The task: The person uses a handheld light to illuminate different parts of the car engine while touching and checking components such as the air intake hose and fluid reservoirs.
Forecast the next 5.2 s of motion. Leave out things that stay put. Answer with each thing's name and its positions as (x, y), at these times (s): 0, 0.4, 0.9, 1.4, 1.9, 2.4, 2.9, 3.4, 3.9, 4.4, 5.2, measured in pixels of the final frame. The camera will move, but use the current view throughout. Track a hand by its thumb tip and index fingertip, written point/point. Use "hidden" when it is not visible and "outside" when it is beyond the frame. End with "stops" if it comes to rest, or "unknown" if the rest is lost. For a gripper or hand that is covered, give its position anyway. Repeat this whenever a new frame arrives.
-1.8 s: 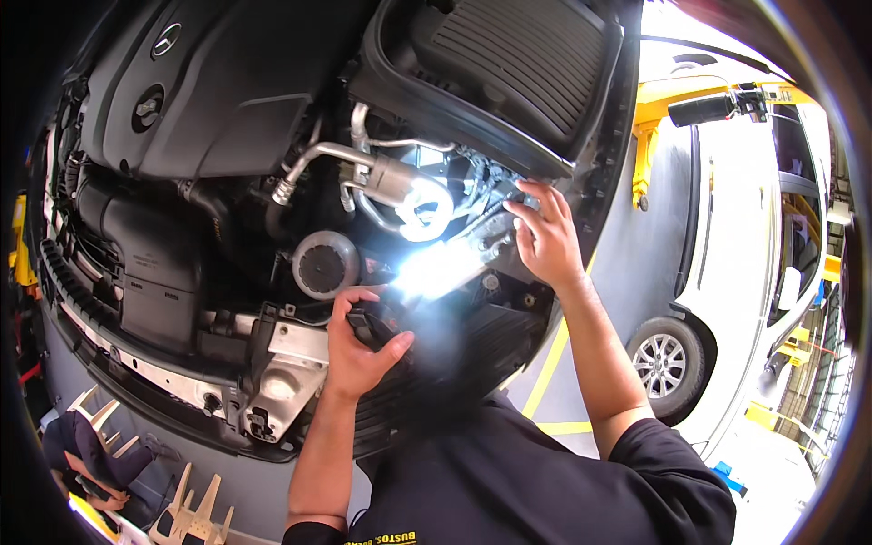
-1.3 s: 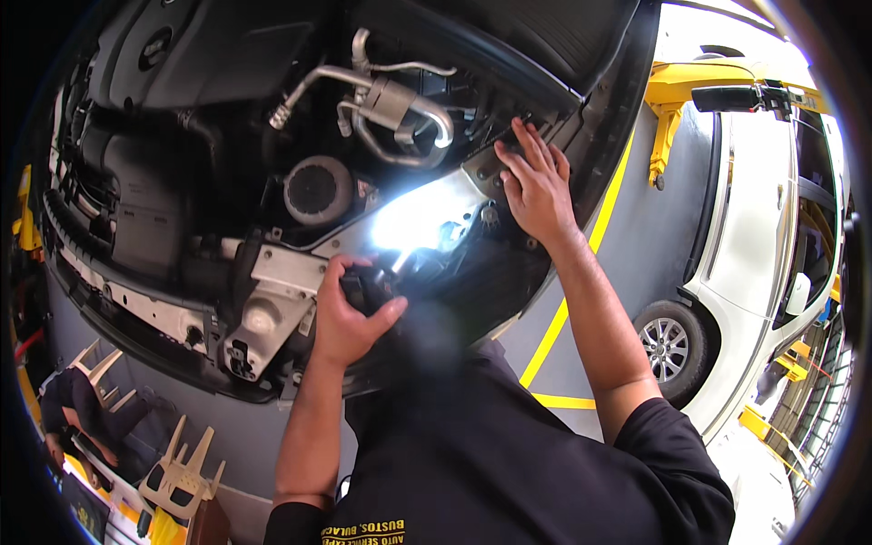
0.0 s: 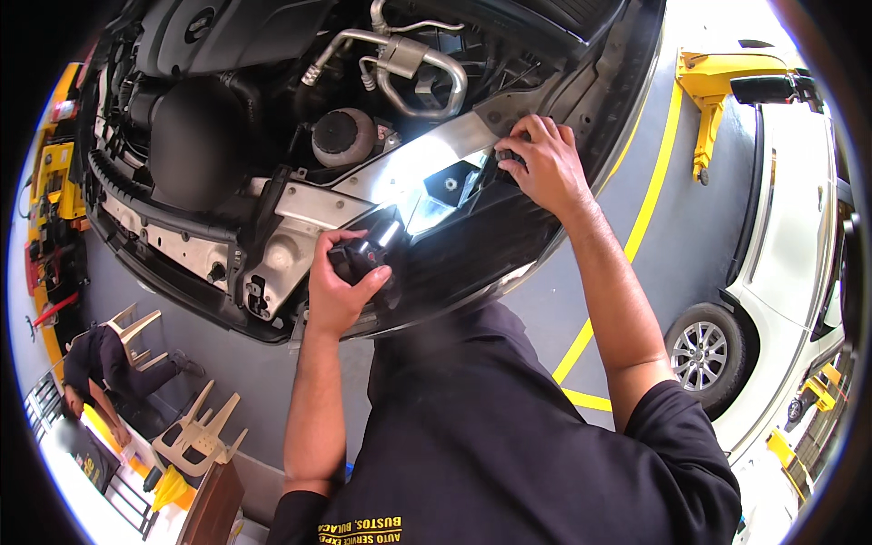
black handheld work light: (362, 253) (347, 280) (362, 239) (307, 252) (262, 305) (198, 304) (179, 288) (166, 288) (141, 182) (147, 184) (214, 106)
left hand: (389, 271)/(359, 237) (374, 287)/(337, 267) (379, 250)/(341, 226) (309, 284)/(295, 235) (191, 253)/(178, 239) (178, 271)/(174, 267) (174, 271)/(180, 261) (170, 276)/(173, 271) (137, 167)/(143, 149) (133, 183)/(144, 154) (166, 114)/(177, 96)
right hand: (506, 165)/(501, 148) (497, 167)/(496, 159) (373, 272)/(370, 205) (313, 269)/(310, 219) (271, 324)/(264, 281) (208, 322)/(189, 281) (183, 302)/(178, 263) (168, 308)/(165, 265) (141, 203)/(142, 156) (142, 209)/(151, 164) (191, 133)/(238, 81)

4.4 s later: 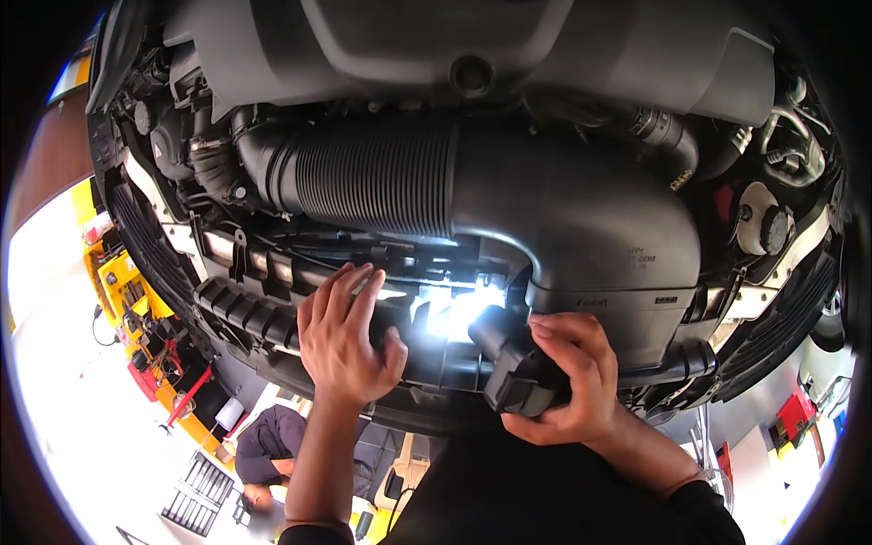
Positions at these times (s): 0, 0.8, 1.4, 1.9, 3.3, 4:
black handheld work light: (518, 360) (715, 218) (686, 218) (486, 334) (479, 318) (482, 314)
left hand: (385, 332)/(376, 271) (482, 196)/(458, 141) (495, 188)/(472, 134) (349, 187)/(332, 157) (426, 236)/(427, 194) (419, 233)/(414, 194)
right hand: (511, 396)/(535, 332) (688, 277)/(733, 169) (643, 292)/(712, 154) (488, 362)/(481, 302) (478, 345)/(480, 284) (480, 340)/(481, 288)

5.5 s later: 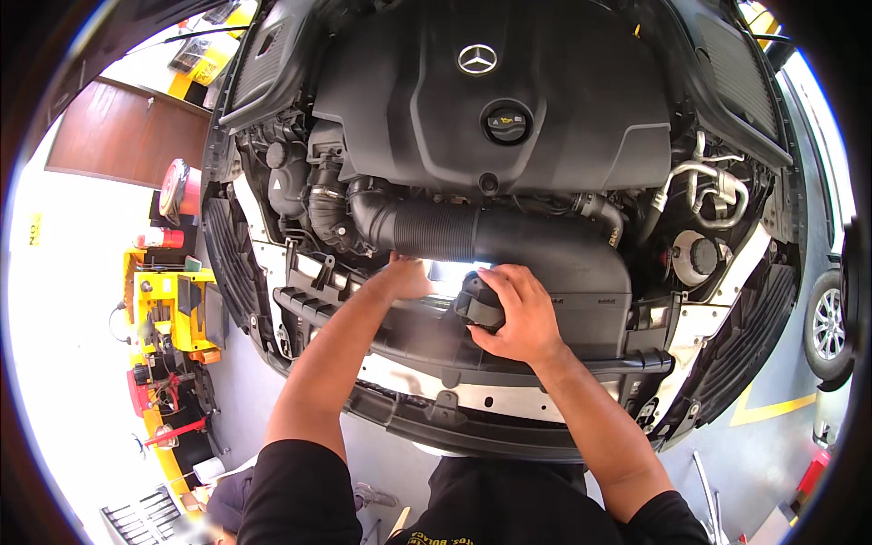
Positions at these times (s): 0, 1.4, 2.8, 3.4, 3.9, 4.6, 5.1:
black handheld work light: (480, 302) (375, 297) (339, 277) (342, 269) (322, 253) (318, 248) (311, 244)
left hand: (439, 291)/(424, 251) (356, 274)/(349, 253) (326, 239)/(322, 225) (324, 235)/(317, 222) (324, 229)/(323, 219) (336, 244)/(337, 234) (293, 186)/(275, 155)
right hand: (476, 323)/(480, 273) (368, 312)/(383, 273) (334, 298)/(341, 252) (332, 287)/(339, 241) (314, 270)/(331, 236) (310, 260)/(328, 230) (306, 262)/(317, 222)

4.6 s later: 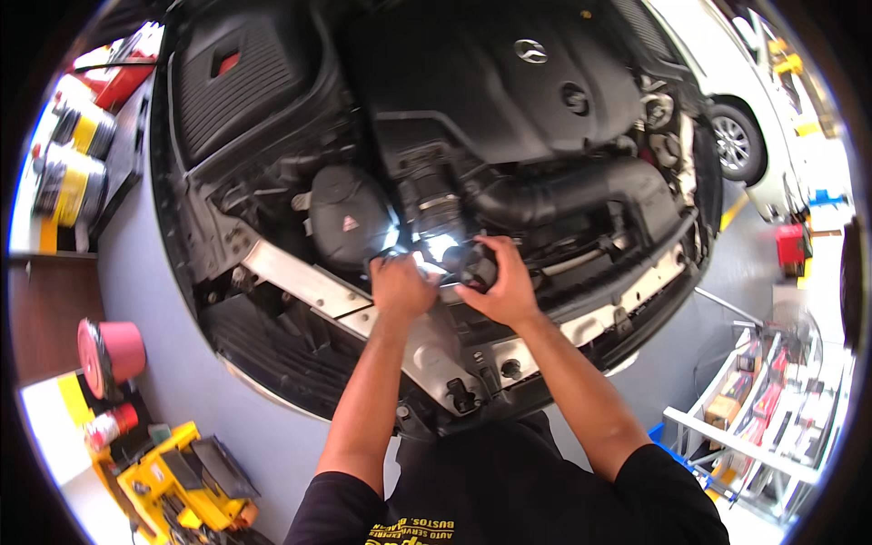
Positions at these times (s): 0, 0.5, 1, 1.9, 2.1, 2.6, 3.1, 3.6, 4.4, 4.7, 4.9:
black handheld work light: (471, 266) (459, 267) (451, 280) (447, 281) (439, 277) (417, 265) (412, 262) (408, 258) (416, 269) (413, 263) (414, 272)
left hand: (435, 271)/(422, 262) (351, 230)/(314, 198) (346, 175)/(327, 165) (350, 179)/(332, 168) (354, 172)/(334, 160) (350, 200)/(328, 181) (370, 249)/(349, 212) (366, 243)/(344, 210) (404, 260)/(388, 216) (399, 271)/(383, 217) (371, 297)/(373, 251)
right hand: (460, 287)/(479, 238) (456, 293)/(460, 238) (455, 305)/(450, 252) (453, 307)/(443, 256) (441, 304)/(434, 250) (410, 293)/(421, 238) unknown

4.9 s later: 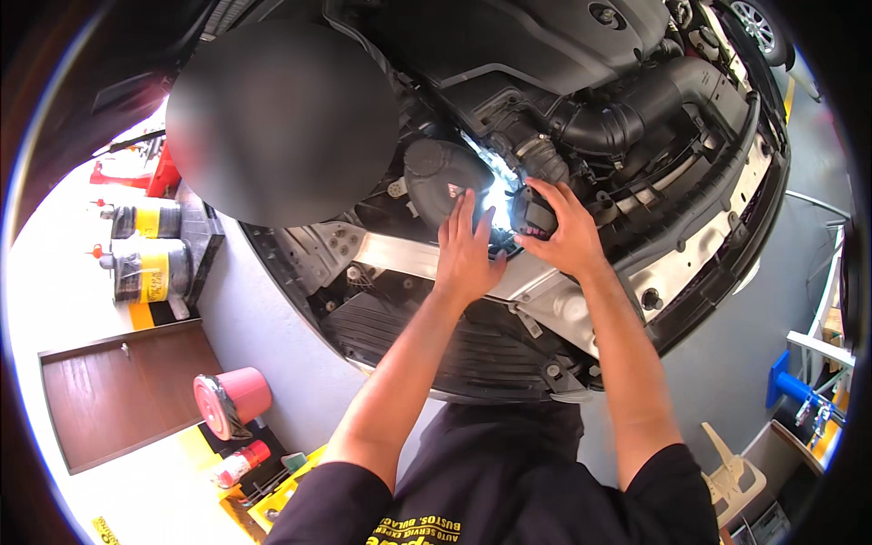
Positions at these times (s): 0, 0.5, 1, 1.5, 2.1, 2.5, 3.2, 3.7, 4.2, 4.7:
black handheld work light: (533, 214) (529, 218) (497, 239) (404, 223) (381, 235) (382, 232) (414, 273) (301, 202) (264, 146) (271, 139)
red sliding battery terminal cover: (267, 100) (267, 100) (267, 100) (267, 100) (267, 100) (267, 100) (267, 100) (267, 100) (288, 92) (280, 104)
left hand: (495, 257)/(485, 208) (473, 247)/(469, 221) (420, 221)/(412, 213) (434, 232)/(427, 226) (398, 241)/(406, 224) (405, 219)/(414, 214) (442, 212)/(426, 212) (262, 118)/(259, 112) (279, 94)/(280, 93) (273, 115)/(278, 110)
right hand: (521, 236)/(528, 179) (518, 243)/(525, 186) (494, 265)/(493, 207) (409, 253)/(393, 194) (392, 264)/(370, 208) (389, 259)/(376, 202) (409, 294)/(412, 239) (298, 230)/(304, 166) (264, 170)/(266, 120) (267, 161)/(276, 112)

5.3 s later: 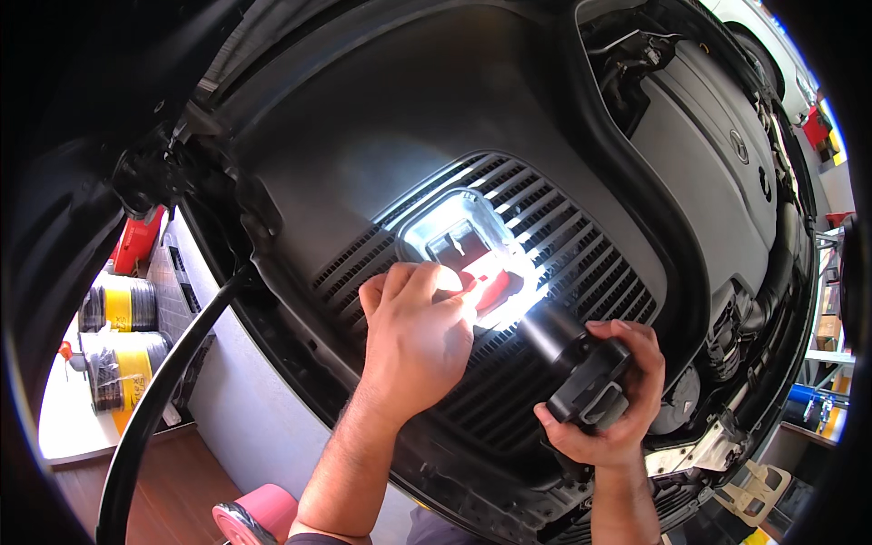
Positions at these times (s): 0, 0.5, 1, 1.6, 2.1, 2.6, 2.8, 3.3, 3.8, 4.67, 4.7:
black handheld work light: (583, 372) (570, 375) (566, 365) (629, 506) (635, 511) (647, 501) (677, 509) (711, 544) (735, 523) (818, 373) (821, 366)
red sliding battery terminal cover: (489, 283) (488, 279) (483, 263) (457, 247) stops
left hand: (458, 315)/(471, 302) (437, 247)/(440, 245) (437, 234)/(432, 223) (555, 453)/(548, 412) (544, 426)/(539, 393) (587, 450)/(591, 421) (631, 455)/(639, 420) (626, 445)/(618, 410) (613, 435)/(602, 404) (779, 293)/(761, 291) (778, 293)/(760, 293)
right hand: (540, 415)/(612, 327) (541, 399)/(598, 333) (540, 381)/(599, 328) (596, 511)/(668, 496) (608, 517)/(658, 505) (627, 509)/(667, 490) (657, 518)/(698, 496) outside/(728, 534) (723, 532)/(748, 511) (813, 385)/(822, 357) (815, 379)/(825, 351)

